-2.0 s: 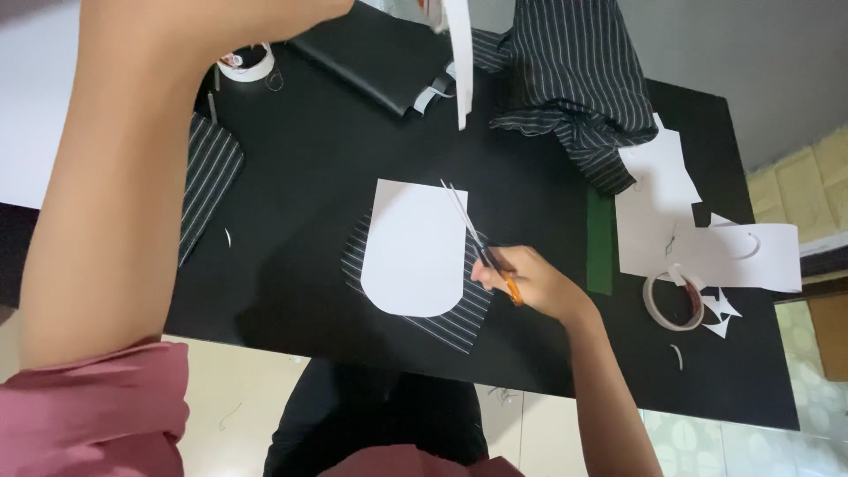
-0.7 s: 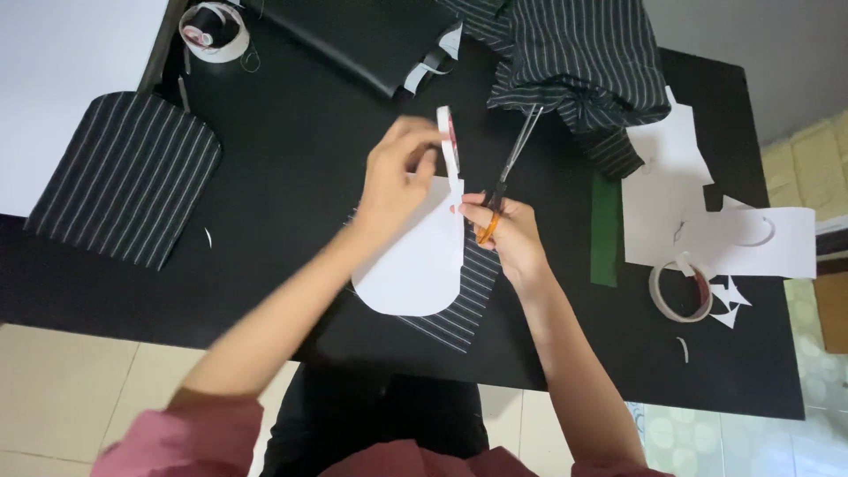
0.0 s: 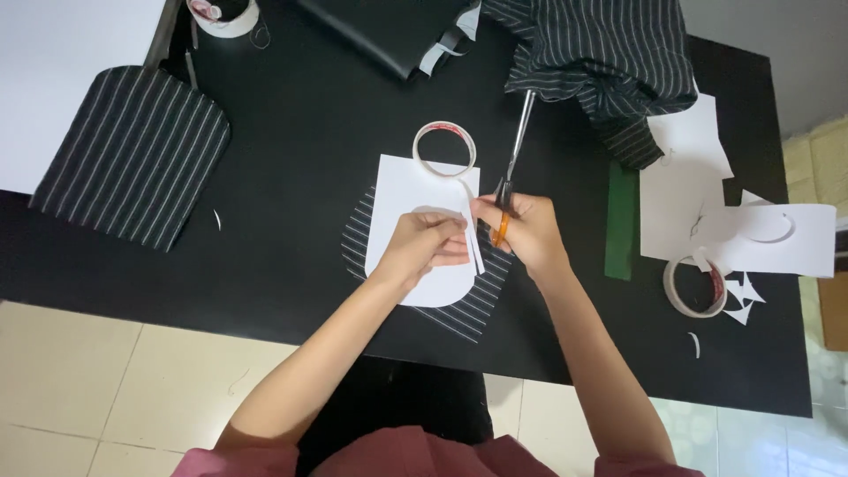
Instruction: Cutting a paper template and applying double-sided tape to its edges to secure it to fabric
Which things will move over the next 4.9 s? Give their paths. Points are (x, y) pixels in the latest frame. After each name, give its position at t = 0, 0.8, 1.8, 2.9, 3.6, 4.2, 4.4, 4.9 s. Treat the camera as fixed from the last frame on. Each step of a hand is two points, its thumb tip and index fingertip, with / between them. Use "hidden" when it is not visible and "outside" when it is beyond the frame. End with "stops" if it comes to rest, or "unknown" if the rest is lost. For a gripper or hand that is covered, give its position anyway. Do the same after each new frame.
orange-handled scissors: (507, 186) (504, 143) (601, 168) (596, 253) (489, 304) (593, 279) (531, 302) (506, 292)
thin white tape roll: (444, 148) (461, 107) (552, 147) (542, 167) stops
left hand: (465, 222)/(466, 225) (455, 197)/(465, 202) (558, 195)/(556, 200) (499, 248)/(500, 225) (497, 216)/(489, 220) (499, 223)/(486, 215) (492, 223)/(482, 217) (492, 219)/(486, 216)
right hand: (475, 207)/(476, 207) (468, 152)/(475, 129) (555, 178)/(562, 174) (592, 282)/(611, 279) (508, 314)/(454, 348) (578, 288)/(554, 313) (544, 300)/(509, 339) (516, 290)/(484, 332)

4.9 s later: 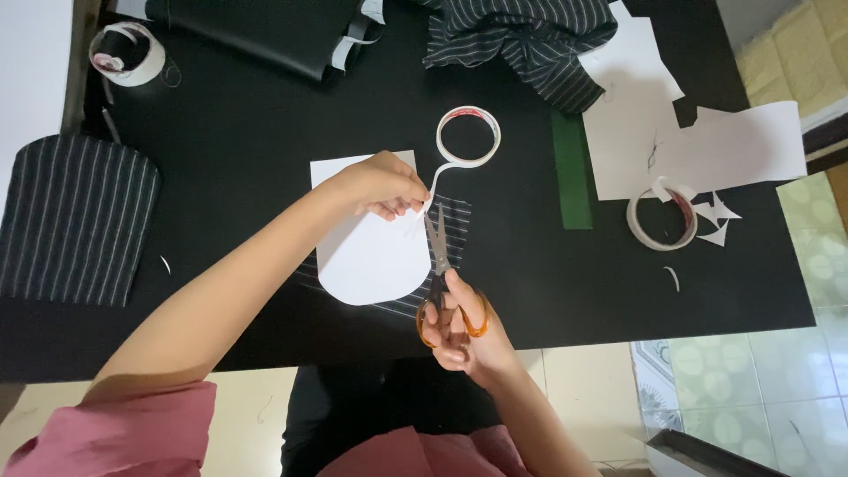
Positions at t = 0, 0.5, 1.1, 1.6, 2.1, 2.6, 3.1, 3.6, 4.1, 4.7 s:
orange-handled scissors: (443, 272) (437, 273) (484, 227) (487, 170) (446, 159) (463, 143) (433, 155) (475, 178) (396, 282) (387, 265)
thin white tape roll: (468, 135) (468, 135) (485, 115) (480, 112) (434, 114) (406, 108) stops
white tape strip: hidden hidden hidden hidden hidden (326, 110) (367, 151) (360, 157) (332, 161) (348, 176)
left hand: (426, 201)/(423, 199) (424, 191)/(419, 189) (482, 108)/(473, 117) (473, 100)/(465, 112) (386, 98)/(362, 99) (320, 125)/(327, 116) (361, 186)/(363, 176) (352, 184)/(357, 178) (323, 173)/(333, 181) (346, 191)/(354, 187)
right hand: (451, 267)/(430, 316) (447, 271)/(427, 321) (511, 236)/(469, 286) (513, 174)/(474, 224) (475, 159)/(459, 216) (440, 167)/(421, 189) (376, 199)/(379, 188) (425, 204)/(420, 221) (397, 311)/(405, 352) (369, 286)/(388, 328)

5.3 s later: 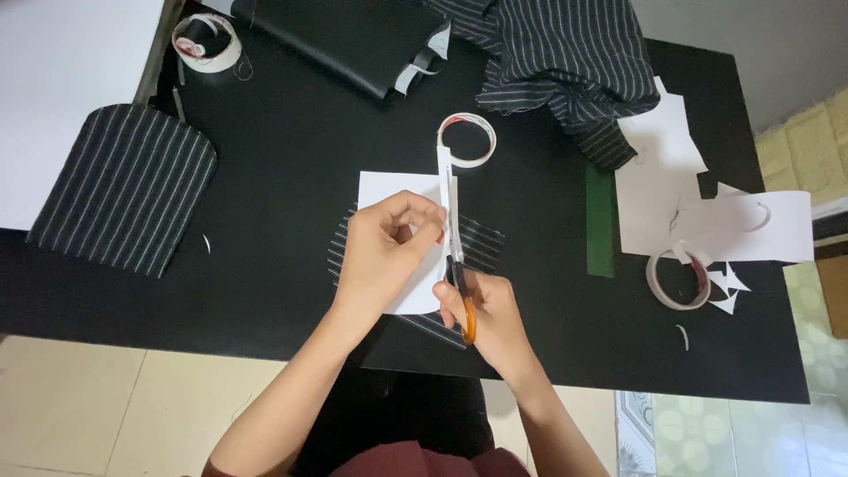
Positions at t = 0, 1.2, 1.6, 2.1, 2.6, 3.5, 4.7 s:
orange-handled scissors: (457, 262) (469, 277) (461, 280) (459, 277) (465, 279) (471, 277) (588, 304)
white tape strip: (447, 201) (474, 194) (455, 204) (450, 202) (454, 201) (450, 206) (427, 287)
left hand: (436, 226)/(446, 225) (432, 195)/(436, 198) (447, 176)/(446, 169) (441, 175)/(443, 169) (443, 173)/(446, 166) (438, 181)/(442, 169) (450, 277)/(444, 291)
right hand: (432, 280)/(446, 324) (433, 284)/(452, 320) (430, 296)/(450, 326) (431, 294)/(451, 325) (434, 292)/(454, 324) (455, 277)/(463, 331) (597, 353)/(627, 346)

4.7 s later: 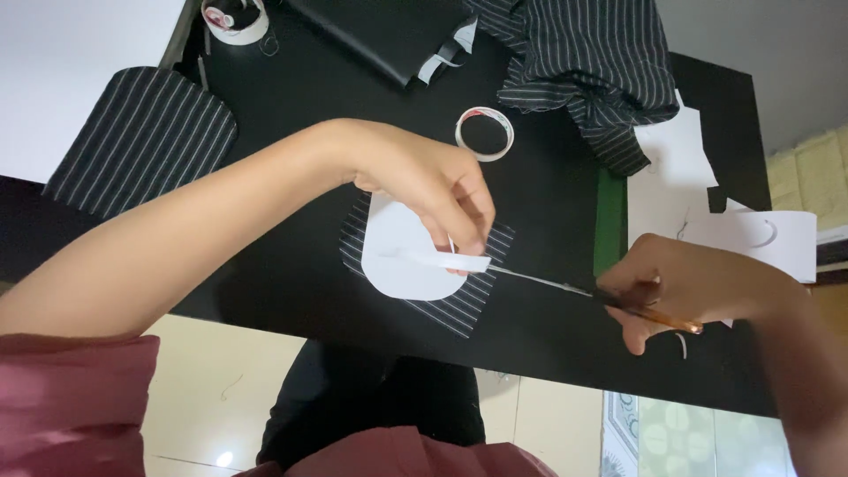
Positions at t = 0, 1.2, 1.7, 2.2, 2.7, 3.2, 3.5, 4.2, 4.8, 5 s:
orange-handled scissors: (599, 297) (610, 295) (618, 293) (618, 286) (605, 286) (628, 215) (590, 236) (580, 231) stops
white rounded paper template: (408, 242) (408, 242) (408, 242) (408, 242) (408, 242) (408, 242) (408, 242) (408, 242) (410, 218) (420, 226)
white tape strip: (450, 261) (466, 266) (471, 255) (471, 248) (468, 241) (438, 118) (429, 127) (426, 140) (549, 140) (576, 143)
white tape strip: hidden hidden hidden hidden (469, 274) (598, 119) (554, 168) (562, 187) stops
left hand: (475, 253)/(466, 267) (494, 264)/(490, 274) (500, 255)/(498, 265) (489, 249)/(490, 259) (484, 239)/(485, 255) (422, 92)/(440, 98) (403, 123)/(425, 117) (392, 132)/(421, 128) (422, 207)/(403, 156) (416, 208)/(398, 169)
right hand: (605, 344)/(635, 339) (616, 328)/(642, 342) (622, 322)/(641, 338) (622, 322)/(647, 341) (619, 336)/(642, 322) (620, 246)/(632, 242) (585, 251)/(607, 256) (447, 167)/(445, 156) (552, 160)/(560, 142) (570, 165)/(582, 145)

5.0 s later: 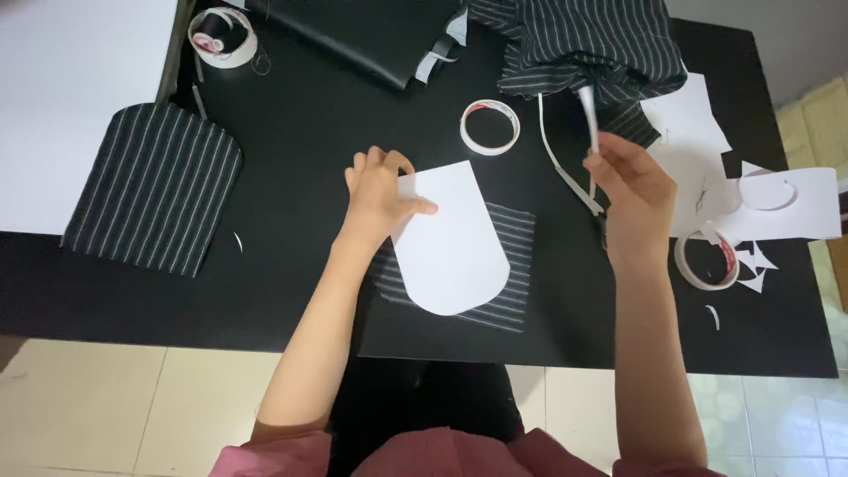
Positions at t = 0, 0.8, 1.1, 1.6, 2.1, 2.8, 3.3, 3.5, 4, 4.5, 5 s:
white rounded paper template: (449, 238) (454, 74) (483, 141) (471, 240) (474, 178) (500, 38) (482, 31) (489, 37) (495, 41) stops
white tape strip: (592, 133) (618, 55) (609, 5) (398, 51) (448, 109) (559, 18) outside outside outside stops
left hand: (432, 213)/(409, 177) (412, 142)/(409, 117) (383, 148)/(435, 138) (434, 189)/(435, 195) (417, 146)/(431, 110) outside outside outside outside outside outside
right hand: (589, 155)/(599, 133) (540, 115)/(646, 75) (556, 122)/(650, 18) (473, 158)/(446, 72) (466, 129)/(468, 100) (575, 33)/(585, 42) (530, 10)/(536, 17) outside/(545, 16) outside/(553, 16) (547, 0)/(558, 18) (547, 1)/(559, 20)

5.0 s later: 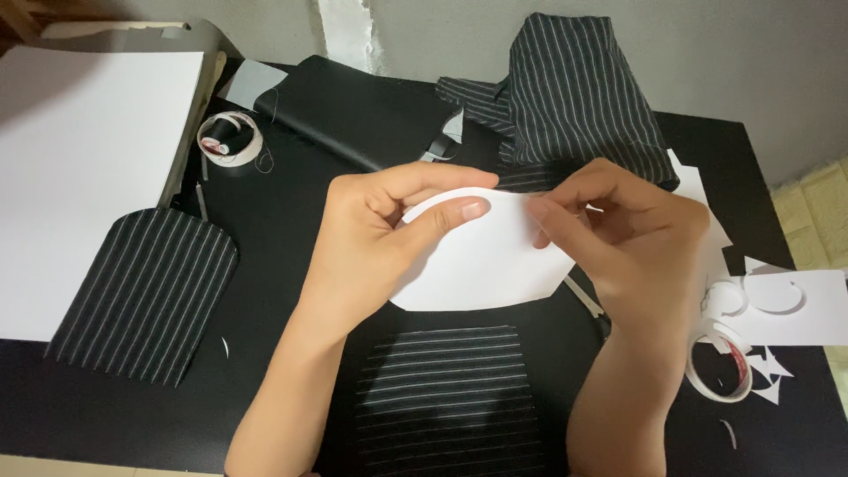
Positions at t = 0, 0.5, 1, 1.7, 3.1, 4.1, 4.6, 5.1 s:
white rounded paper template: (484, 252) (481, 251) (480, 238) (482, 230) (466, 246) (480, 257) (480, 258) (506, 279)
white tape strip: (509, 196) (506, 197) (503, 194) (499, 192) (491, 192) (498, 202) (495, 201) (507, 236)
left hand: (478, 205)/(488, 183) (478, 204)/(489, 184) (469, 207)/(486, 190) (473, 204)/(485, 200) (427, 208)/(435, 206) (474, 215)/(478, 219) (472, 215)/(480, 223) (485, 244)/(491, 251)
right hand: (531, 200)/(543, 220) (529, 198)/(539, 220) (516, 197)/(554, 146) (514, 203)/(535, 150) (556, 194)/(563, 191) (517, 206)/(531, 211) (513, 204)/(529, 205) (521, 229)/(530, 226)

